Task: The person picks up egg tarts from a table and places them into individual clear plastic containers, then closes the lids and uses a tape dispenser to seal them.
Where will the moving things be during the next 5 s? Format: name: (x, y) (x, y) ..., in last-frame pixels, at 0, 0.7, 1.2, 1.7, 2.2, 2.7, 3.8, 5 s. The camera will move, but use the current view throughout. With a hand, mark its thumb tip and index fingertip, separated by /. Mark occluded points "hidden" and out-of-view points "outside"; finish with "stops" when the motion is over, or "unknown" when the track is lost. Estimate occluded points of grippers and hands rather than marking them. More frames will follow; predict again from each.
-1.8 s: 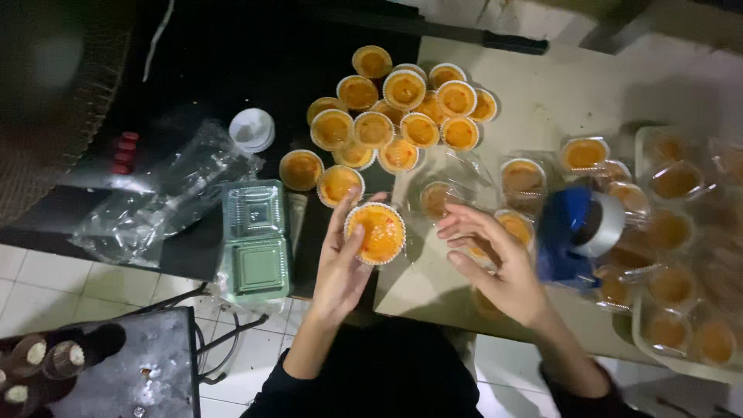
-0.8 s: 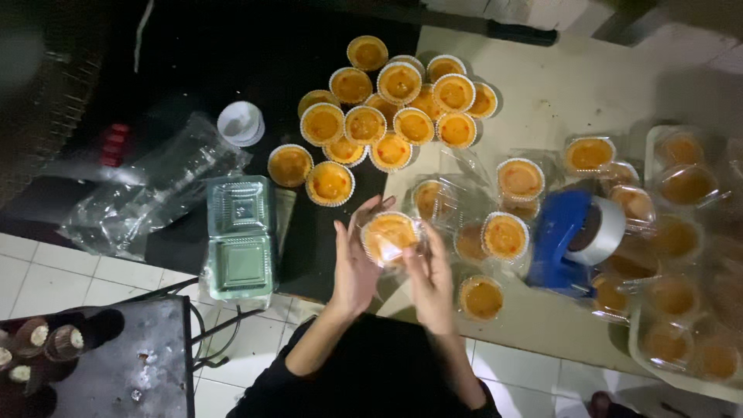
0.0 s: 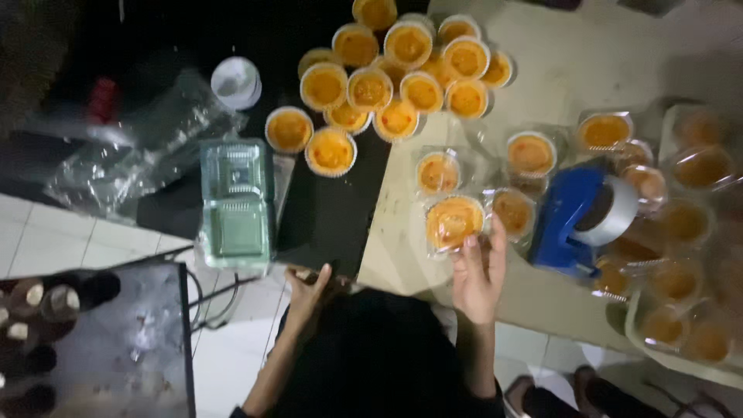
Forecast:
egg tart in paper cup: (454, 222) (452, 219) (411, 271) (410, 242) (429, 242) (434, 229) (430, 219) (539, 200)
clear plastic clamshell container: (455, 224) (453, 221) (412, 271) (411, 241) (432, 244) (436, 228) (431, 217) (539, 202)
left hand: (333, 264)/(302, 263) (304, 310)/(286, 304) (411, 290)/(415, 245) (424, 253)/(421, 221) (443, 243)/(440, 210) (449, 235)/(436, 199) (437, 225)/(422, 196) (449, 194)/(442, 189)
right hand: (474, 244)/(491, 214) (472, 244)/(487, 216) (436, 283)/(434, 251) (593, 265)/(585, 257) (584, 283)/(571, 293) (540, 284)/(527, 280) (480, 224)/(480, 216) (533, 243)/(570, 223)

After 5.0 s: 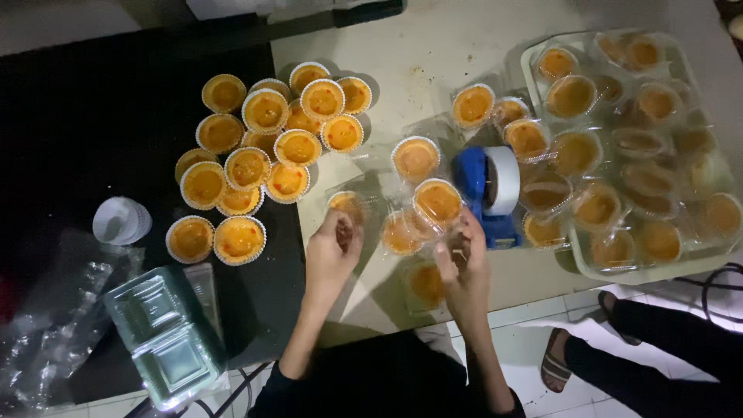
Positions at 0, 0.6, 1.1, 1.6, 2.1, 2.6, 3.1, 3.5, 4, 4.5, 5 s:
egg tart in paper cup: (239, 240) (239, 240) (239, 240) (237, 259) (305, 264) (302, 257) (315, 261) (310, 265) (314, 271) (328, 266) (328, 272)
clear plastic clamshell container: (354, 197) (358, 265) (212, 315) (183, 330) (254, 263) (316, 255) (318, 258) (311, 263) (314, 269) (330, 263) (330, 268)
left hand: (358, 235)/(350, 233) (339, 297)/(321, 295) (181, 333)/(179, 303) (127, 362)/(143, 316) (228, 284)/(231, 250) (243, 302)/(270, 244) (316, 276)/(281, 233) (318, 274)/(298, 240) (323, 278)/(304, 242) (338, 277)/(317, 241) (346, 288)/(311, 251)
right hand: (442, 249)/(466, 215) (370, 277)/(371, 260) (269, 284)/(254, 248) (227, 292)/(246, 221) (298, 309)/(319, 229) (310, 314)/(340, 226) (401, 278)/(406, 233) (512, 242)/(507, 234) (505, 245)/(520, 228) (503, 259)/(502, 275) (415, 295)/(410, 291)

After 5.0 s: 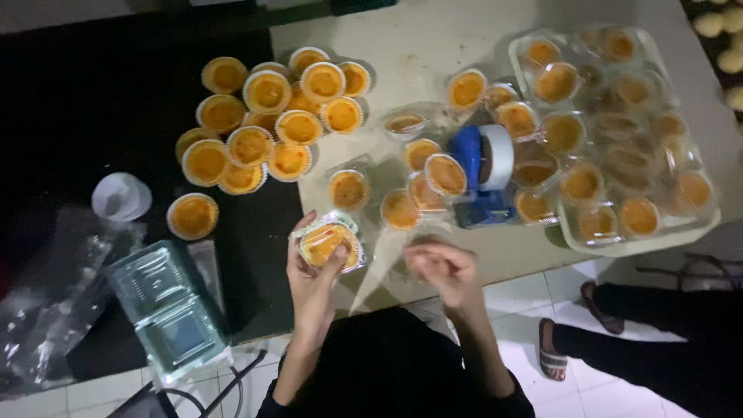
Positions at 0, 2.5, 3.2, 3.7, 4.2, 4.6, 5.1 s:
egg tart in paper cup: (329, 246) (407, 83) stops
clear plastic clamshell container: (330, 243) (407, 84) stops
left hand: (350, 254)/(314, 222) (414, 363)/(399, 370) unknown
right hand: (416, 259)/(411, 256) (430, 78)/(431, 79) unknown

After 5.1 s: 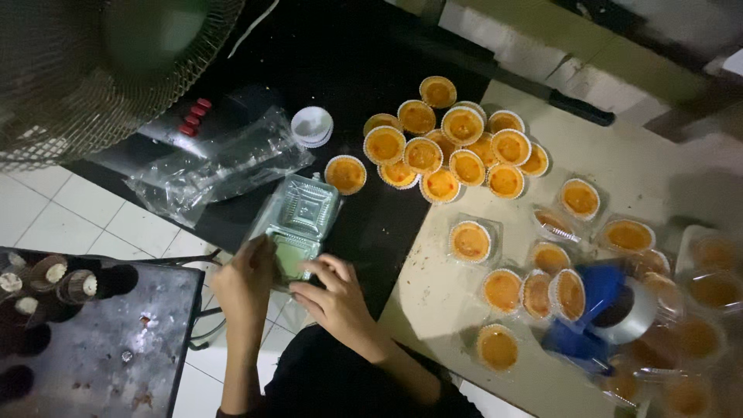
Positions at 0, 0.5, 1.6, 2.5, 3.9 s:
clear plastic clamshell container: (276, 221) (262, 212) (405, 228) (222, 234) (369, 222)
left hand: (268, 250)/(265, 243) (250, 242)/(257, 241) (416, 276)/(401, 220) (162, 248)/(200, 203) (359, 269)/(368, 224)
right hand: (297, 299)/(295, 293) (297, 286)/(284, 262) (394, 275)/(398, 280) (296, 242)/(296, 231) (384, 258)/(379, 249)

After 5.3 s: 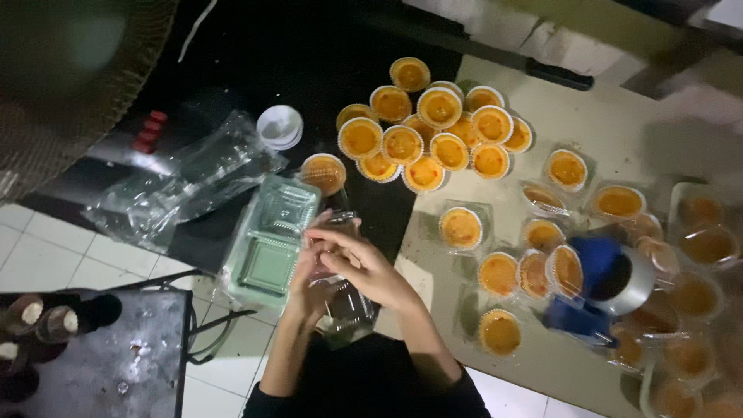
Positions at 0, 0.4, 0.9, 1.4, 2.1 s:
egg tart in paper cup: (323, 174) (323, 174) (335, 181) (482, 283) (398, 261)
clear plastic clamshell container: (330, 226) (294, 228) (309, 255) (357, 260) (412, 272)
left hand: (307, 234)/(337, 214) (294, 268)/(283, 215) (272, 288)/(275, 219) (326, 275)/(329, 210) (367, 249)/(404, 230)
right hand: (323, 264)/(307, 237) (351, 225)/(344, 177) (317, 211)/(335, 162) (470, 321)/(515, 260) (455, 212)/(494, 180)

